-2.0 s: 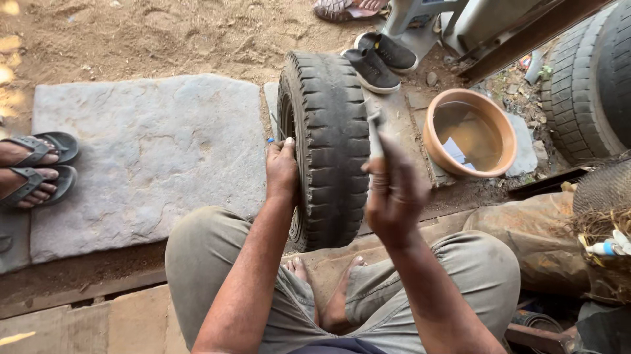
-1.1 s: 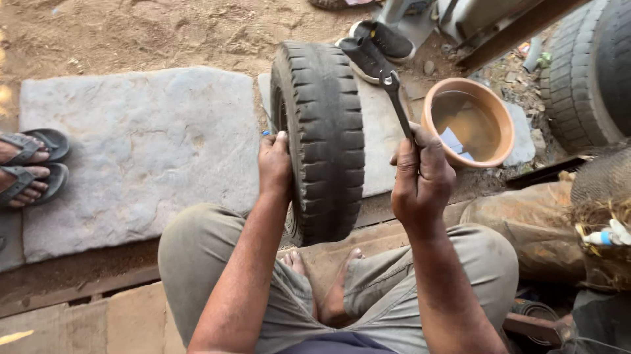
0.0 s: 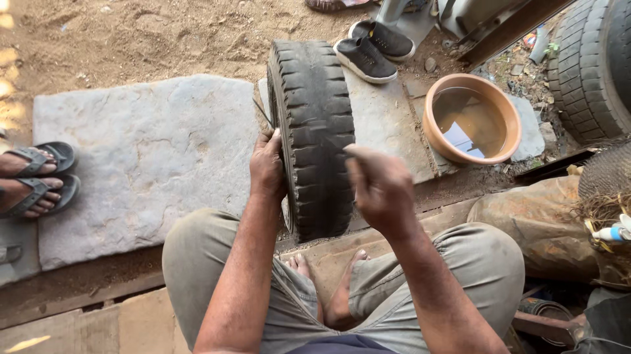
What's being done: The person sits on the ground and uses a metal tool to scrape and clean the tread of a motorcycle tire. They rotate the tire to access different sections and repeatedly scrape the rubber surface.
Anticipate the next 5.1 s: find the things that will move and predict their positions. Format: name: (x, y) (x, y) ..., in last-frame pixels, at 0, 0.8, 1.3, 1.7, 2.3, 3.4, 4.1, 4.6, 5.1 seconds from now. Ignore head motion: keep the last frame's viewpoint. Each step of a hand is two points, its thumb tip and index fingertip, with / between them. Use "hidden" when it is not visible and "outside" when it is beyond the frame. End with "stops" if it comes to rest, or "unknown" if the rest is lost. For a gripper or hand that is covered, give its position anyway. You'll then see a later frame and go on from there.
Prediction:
open-end metal wrench: (345, 153) (386, 150) (349, 172) (359, 158) (363, 162) (414, 115) (363, 137) (416, 175) (355, 164)
left hand: (276, 129)/(280, 127) (274, 129)/(279, 124) (273, 128)/(278, 125) (273, 125)/(277, 122) (271, 118)/(280, 118) (270, 120)/(295, 114) (277, 121)/(301, 119) stops
right hand: (354, 164)/(352, 155) (395, 160)/(389, 147) (353, 177)/(346, 163) (375, 164)/(372, 152) (374, 173)/(368, 166) (419, 141)/(408, 129) (380, 154)/(373, 148) (398, 186)/(392, 181) (356, 181)/(363, 192)

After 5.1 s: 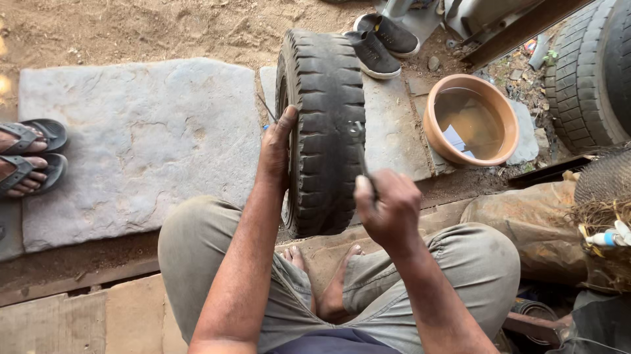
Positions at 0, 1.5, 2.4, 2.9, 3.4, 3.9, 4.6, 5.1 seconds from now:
open-end metal wrench: (362, 159) (348, 159) (357, 158) (356, 158) (364, 154) (364, 155) (355, 153) (389, 90)
thin metal pick with blue handle: (269, 111) (258, 107) (298, 138) (286, 139) (292, 115) (317, 140) (334, 138) (333, 142)
left hand: (288, 110)/(308, 111) (288, 104)/(290, 112) (292, 140)/(285, 136) (278, 143)/(271, 142) (276, 127)/(275, 123) (308, 146)/(306, 141) (331, 149)/(329, 146) (326, 148)/(325, 145)
right hand: (363, 177)/(369, 188) (345, 171)/(352, 182) (354, 175)/(353, 184) (353, 174)/(354, 185) (358, 173)/(353, 185) (360, 172)/(352, 184) (353, 173)/(347, 184) (374, 114)/(371, 110)

